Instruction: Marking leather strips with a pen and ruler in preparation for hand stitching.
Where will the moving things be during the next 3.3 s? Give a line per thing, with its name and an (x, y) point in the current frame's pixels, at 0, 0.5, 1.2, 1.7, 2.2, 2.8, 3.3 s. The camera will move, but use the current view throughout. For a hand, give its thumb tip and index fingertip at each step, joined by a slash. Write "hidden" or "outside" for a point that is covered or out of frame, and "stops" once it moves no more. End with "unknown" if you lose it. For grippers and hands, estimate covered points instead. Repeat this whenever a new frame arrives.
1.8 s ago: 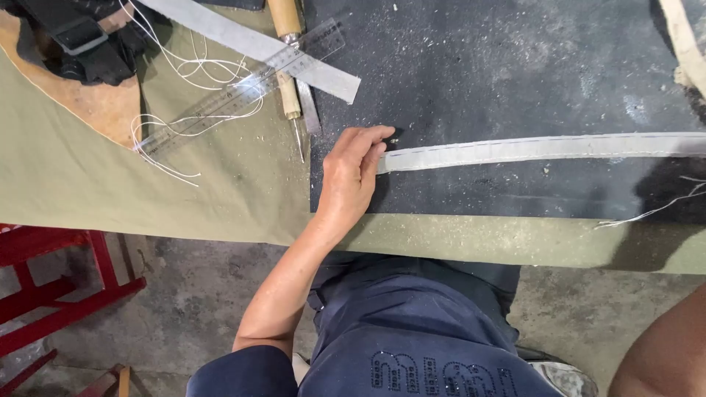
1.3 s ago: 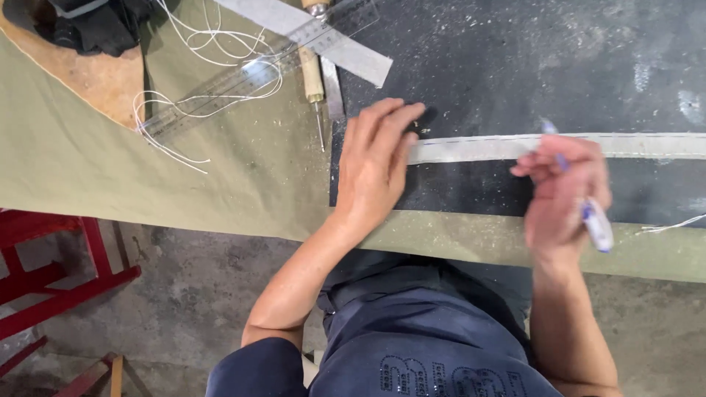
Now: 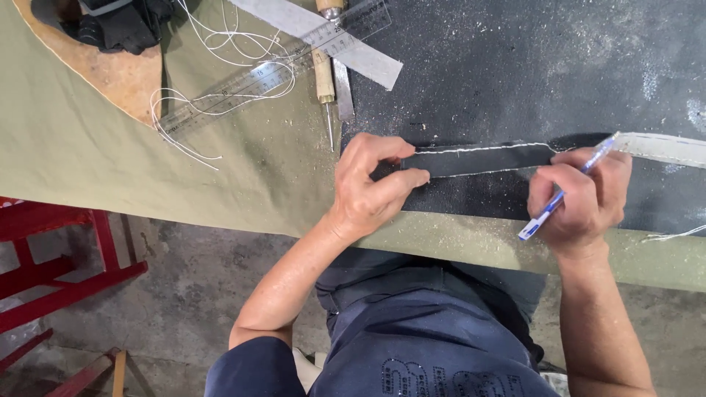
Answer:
black leather strip with white stitching and grey back: (590, 158) (582, 164) (528, 176) (528, 190) (523, 142) (482, 151) (474, 149)
blue and white pen: (569, 186) (605, 174) (609, 254) (618, 247) outside outside (699, 153)
left hand: (406, 159)/(424, 173) (423, 229)/(422, 226) (544, 193)/(564, 177) (534, 164)/(544, 144) (389, 80)/(390, 67) (272, 107)/(270, 104) (240, 162)/(238, 194)
right hand: (575, 167)/(548, 175) (613, 153)/(584, 143) (562, 228)/(560, 230) (557, 222)/(578, 222) (633, 199)/(669, 200) (666, 134)/(681, 130) (699, 134)/(692, 119)

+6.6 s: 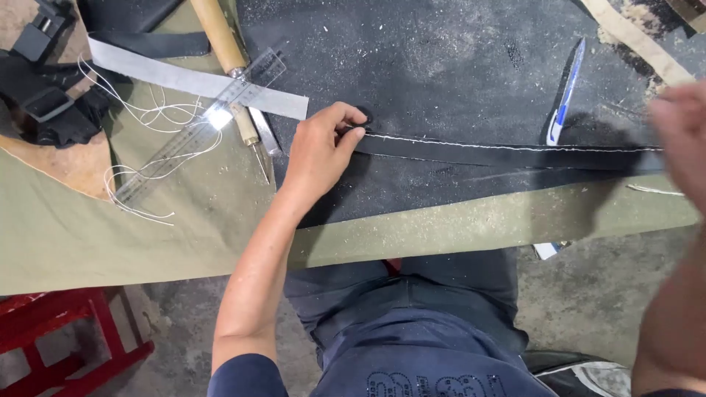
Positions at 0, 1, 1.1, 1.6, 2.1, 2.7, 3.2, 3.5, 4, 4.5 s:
black leather strip with white stitching and grey back: (541, 158) (496, 176) (497, 174) (491, 173) (479, 170) (479, 173) (476, 170) (474, 170) (475, 166) (482, 158)
left hand: (358, 131)/(364, 123) (357, 144)/(361, 133) (358, 144)/(363, 135) (355, 147)/(358, 141) (352, 143)/(357, 144) (356, 142)/(359, 136) (358, 139)/(361, 135) (355, 139)/(359, 141) (361, 145)/(363, 137) (357, 153)/(366, 145)
right hand: (624, 98)/(635, 83) (388, 151)/(378, 145) (394, 141)/(381, 155) (394, 137)/(387, 158) (380, 133)/(373, 157) (377, 146)/(383, 154) (380, 142)/(385, 150) (380, 145)/(384, 150) (388, 142)/(386, 144) (396, 151)/(395, 155)

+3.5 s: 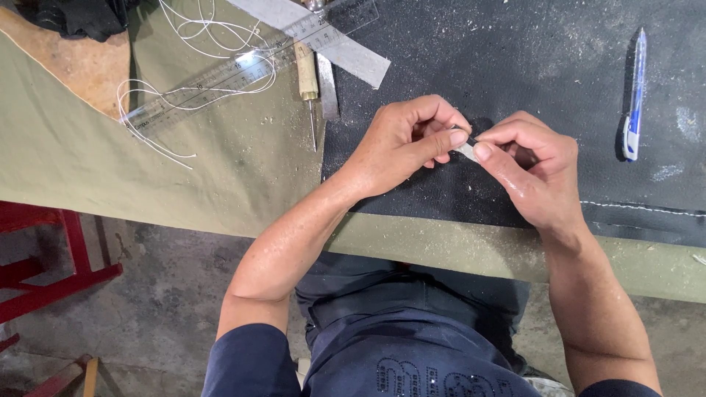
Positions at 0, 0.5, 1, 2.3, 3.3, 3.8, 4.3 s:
black leather strip with white stitching and grey back: (604, 216) (614, 215) (624, 212) (618, 211) (614, 211) stops
left hand: (465, 135)/(463, 138) (475, 146)/(485, 139) (474, 157)/(490, 152) (463, 141)/(467, 112) (478, 145)/(483, 95) (491, 155)/(503, 115) (466, 128)/(477, 95)
right hand: (476, 146)/(477, 152) (496, 148)/(494, 151) (506, 163)/(507, 169) (491, 150)/(474, 159) (492, 143)/(495, 126) (490, 146)/(489, 127) (503, 137)/(497, 132)

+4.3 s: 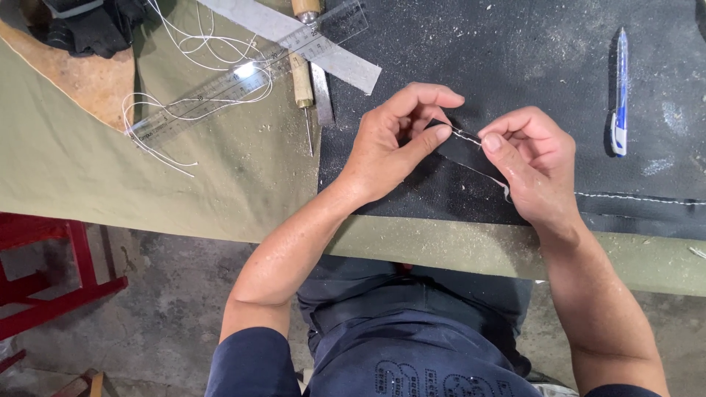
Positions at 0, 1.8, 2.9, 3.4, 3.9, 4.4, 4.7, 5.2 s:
black leather strip with white stitching and grey back: (601, 206) (600, 184) (625, 202) (620, 197) stops
long beige template strip: outside outside outside outside outside hidden (691, 62) (654, 148)
left hand: (451, 128)/(459, 97) (411, 96)/(419, 88) (423, 108)/(433, 102) (421, 100)/(432, 67) (433, 104)/(441, 92) (553, 113)/(551, 84) (570, 50)/(591, 43) (539, 120)/(513, 148)

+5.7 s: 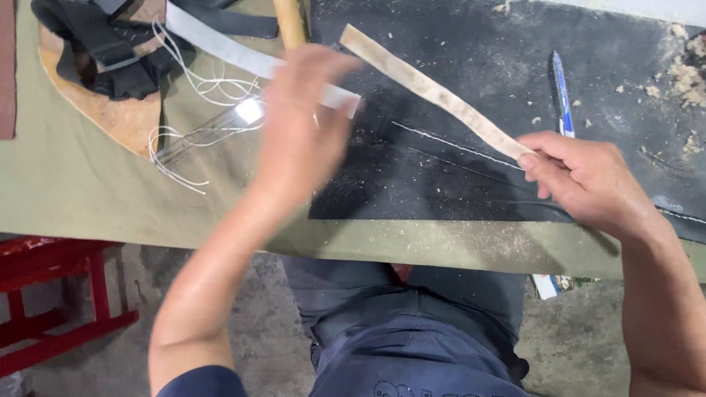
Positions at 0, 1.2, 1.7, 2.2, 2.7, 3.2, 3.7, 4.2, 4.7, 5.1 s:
blue and white pen: (564, 101) (564, 101) (564, 101) (564, 101) (564, 101) (564, 101) (578, 93) (526, 169) (541, 152) (536, 145)
long beige template strip: (516, 150) (566, 171) (550, 144) (539, 159) (528, 166) (556, 175) (557, 175) (518, 156) (472, 133) (468, 116)
left hand: (355, 100)/(358, 61) (404, 128)/(412, 122) (399, 124)/(408, 118) (398, 124)/(406, 120) (398, 127)/(405, 122) (402, 127)/(408, 123) (401, 126)/(409, 121) (393, 126)/(402, 119) (390, 125)/(395, 118) (442, 176)/(434, 137)
right hand: (527, 160)/(508, 151) (574, 192)/(577, 205) (560, 188)/(569, 196) (558, 187)/(567, 193) (557, 182)/(571, 193) (582, 146)/(593, 158) (576, 101)/(585, 103) (501, 177)/(514, 160) (514, 166)/(523, 166) (505, 160)/(521, 169)

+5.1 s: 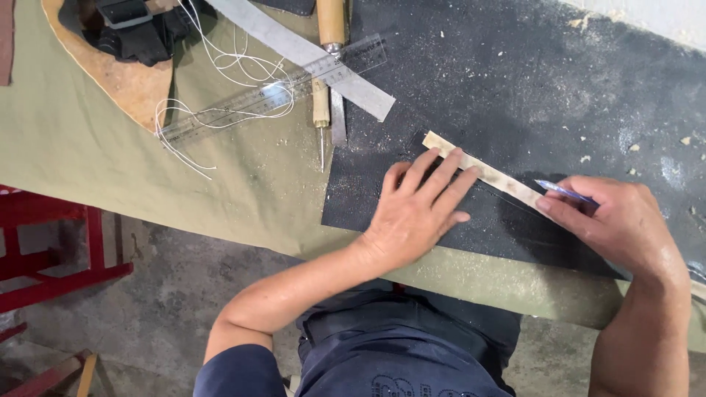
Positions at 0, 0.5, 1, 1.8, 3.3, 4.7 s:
left hand: (471, 211)/(471, 168) (481, 220)/(472, 169) stops

